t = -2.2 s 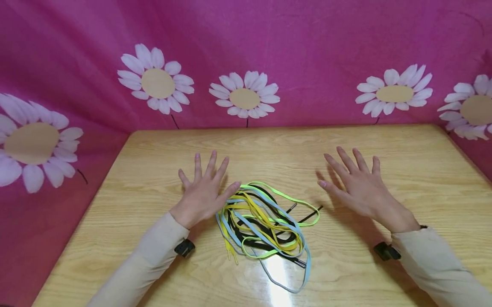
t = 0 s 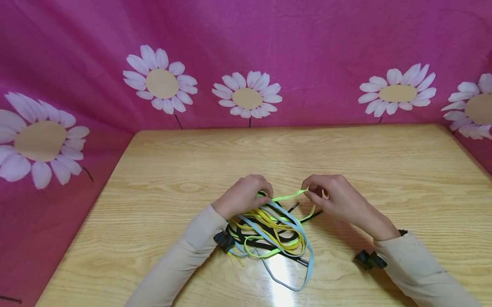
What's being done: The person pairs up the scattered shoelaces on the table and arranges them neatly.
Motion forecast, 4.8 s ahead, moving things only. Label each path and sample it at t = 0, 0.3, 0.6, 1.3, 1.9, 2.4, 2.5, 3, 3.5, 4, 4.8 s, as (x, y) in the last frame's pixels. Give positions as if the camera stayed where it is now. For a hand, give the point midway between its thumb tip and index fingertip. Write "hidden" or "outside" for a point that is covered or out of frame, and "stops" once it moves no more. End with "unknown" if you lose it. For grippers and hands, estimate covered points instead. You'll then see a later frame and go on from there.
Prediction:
neon green shoelace: (278, 199) (280, 198) (277, 188) (282, 164) (294, 160) (293, 166) (293, 169) (291, 171) (291, 148) (291, 152) (290, 152)
left hand: (275, 198) (272, 197) (266, 187) (237, 163) (213, 156) (200, 170) (197, 168) (190, 155) (191, 147) (194, 151) (192, 153)
right hand: (305, 191) (305, 191) (311, 190) (349, 171) (382, 159) (387, 167) (389, 168) (397, 167) (397, 151) stops

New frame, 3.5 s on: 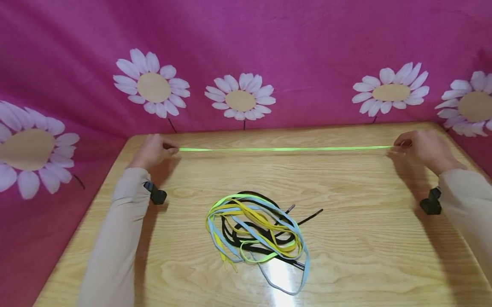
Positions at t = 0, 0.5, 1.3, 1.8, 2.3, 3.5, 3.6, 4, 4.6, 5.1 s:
neon green shoelace: (263, 203) (263, 203) (263, 203) (263, 203) (263, 203) (269, 204) (270, 204) (272, 202) (278, 188) (285, 180)
left hand: (185, 150) (189, 154) (187, 156) (185, 155) (217, 168) (248, 193) (246, 193) (240, 193) (226, 182) (213, 174)
right hand: (392, 150) (388, 149) (391, 148) (392, 149) (360, 156) (295, 220) (295, 219) (301, 213) (323, 200) (353, 189)

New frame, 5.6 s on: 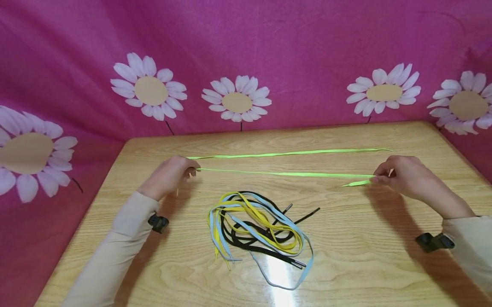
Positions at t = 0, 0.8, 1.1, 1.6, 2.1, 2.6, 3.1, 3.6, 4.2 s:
neon green shoelace: (287, 174) (293, 171) (294, 172) (291, 167) (286, 157) stops
left hand: (200, 171) (186, 170) (184, 173) (182, 165) (184, 160) (187, 160) (186, 161) (186, 161) (191, 161)
right hand: (371, 179) (399, 172) (405, 172) (401, 165) (389, 154) (387, 152) (388, 152) (390, 153) (384, 150)

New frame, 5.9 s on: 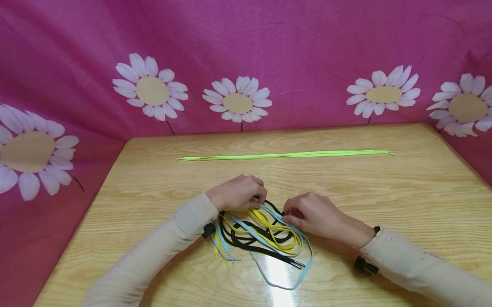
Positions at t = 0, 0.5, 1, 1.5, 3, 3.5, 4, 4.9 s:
light blue shoelace: (277, 215) (276, 209) (276, 198) (277, 188) (286, 167) stops
left hand: (263, 204) (262, 198) (251, 189) (235, 186) (193, 169) (195, 169) (193, 171) (190, 171)
right hand: (285, 215) (286, 214) (298, 204) (322, 190) (384, 165) (384, 165) (385, 163) (389, 164)

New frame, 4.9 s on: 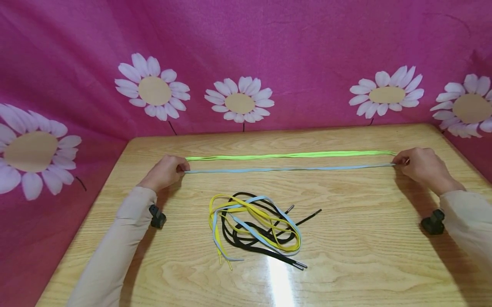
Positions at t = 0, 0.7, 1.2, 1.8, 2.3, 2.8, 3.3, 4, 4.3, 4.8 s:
light blue shoelace: (268, 200) (268, 200) (268, 200) (269, 201) (270, 204) (273, 204) (278, 196) (278, 189) (280, 180) (286, 168)
left hand: (192, 171) (204, 169) (245, 185) (259, 200) (255, 202) (251, 200) (249, 197) (230, 187) (217, 180) (198, 172)
right hand: (392, 165) (379, 163) (322, 190) (287, 221) (292, 218) (300, 210) (309, 200) (333, 188) (351, 181) (379, 170)

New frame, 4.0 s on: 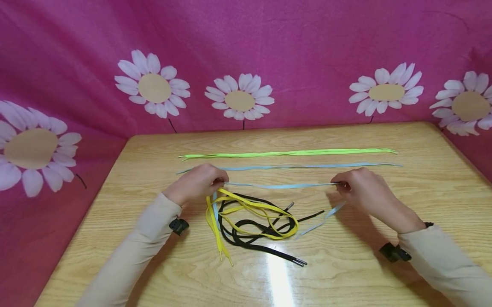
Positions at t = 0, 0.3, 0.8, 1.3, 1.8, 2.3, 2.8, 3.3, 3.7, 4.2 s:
light blue shoelace: (278, 187) (280, 177) (287, 166) (291, 173) (291, 169) stops
left hand: (230, 185) (218, 178) (198, 170) (189, 169) (188, 168) (190, 169) stops
right hand: (333, 186) (351, 179) (379, 167) (399, 168) (395, 169) (391, 164) (398, 163) stops

